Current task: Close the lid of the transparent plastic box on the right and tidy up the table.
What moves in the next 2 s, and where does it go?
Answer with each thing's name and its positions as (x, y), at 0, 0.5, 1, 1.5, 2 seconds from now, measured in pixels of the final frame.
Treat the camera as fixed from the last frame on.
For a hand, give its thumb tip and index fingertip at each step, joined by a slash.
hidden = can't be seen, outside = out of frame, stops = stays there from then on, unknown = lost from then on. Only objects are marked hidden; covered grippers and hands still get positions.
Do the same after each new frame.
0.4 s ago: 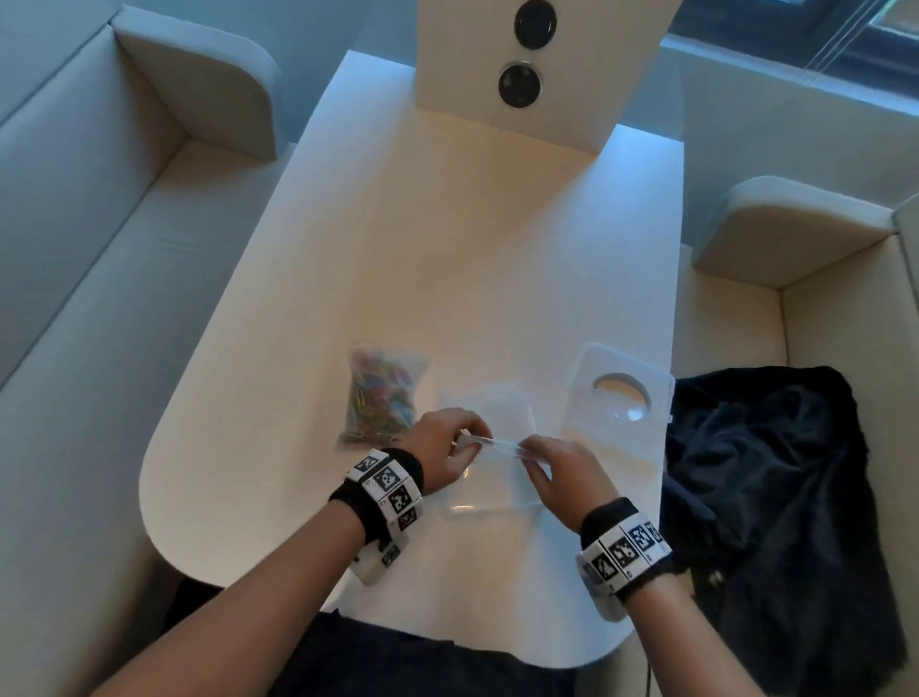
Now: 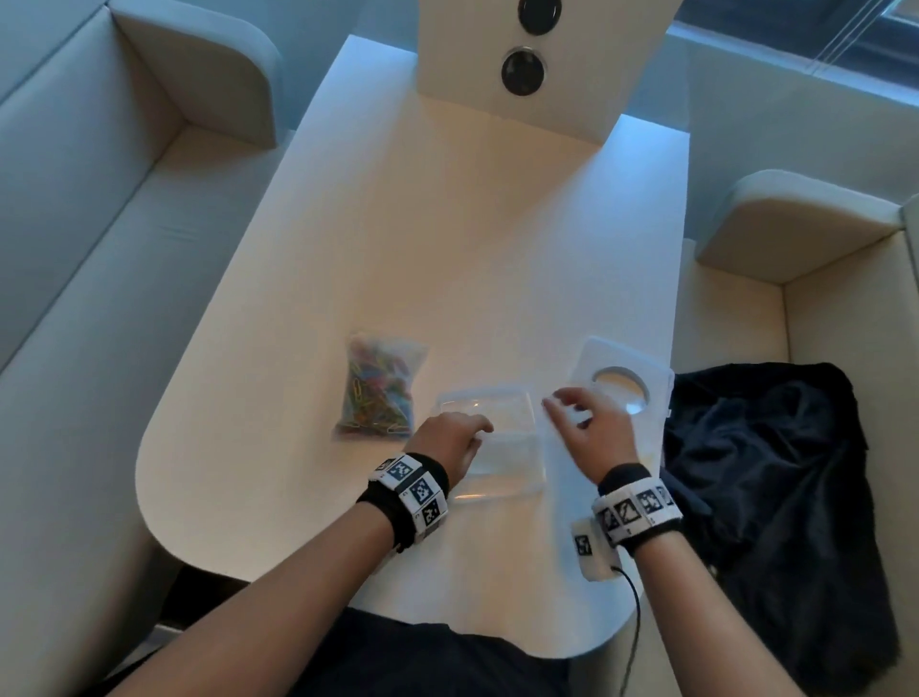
clear plastic lid with handle: (620, 395) (650, 401) (496, 417) (499, 439) (507, 442)
left hand: (478, 433)/(491, 422) (469, 423)/(479, 418) (448, 437)/(433, 420) (463, 461)/(444, 422) (459, 447)/(452, 421)
right hand: (547, 404)/(556, 396) (668, 415)/(680, 417) (539, 417)/(549, 389) (559, 439)/(562, 413) (564, 457)/(576, 420)

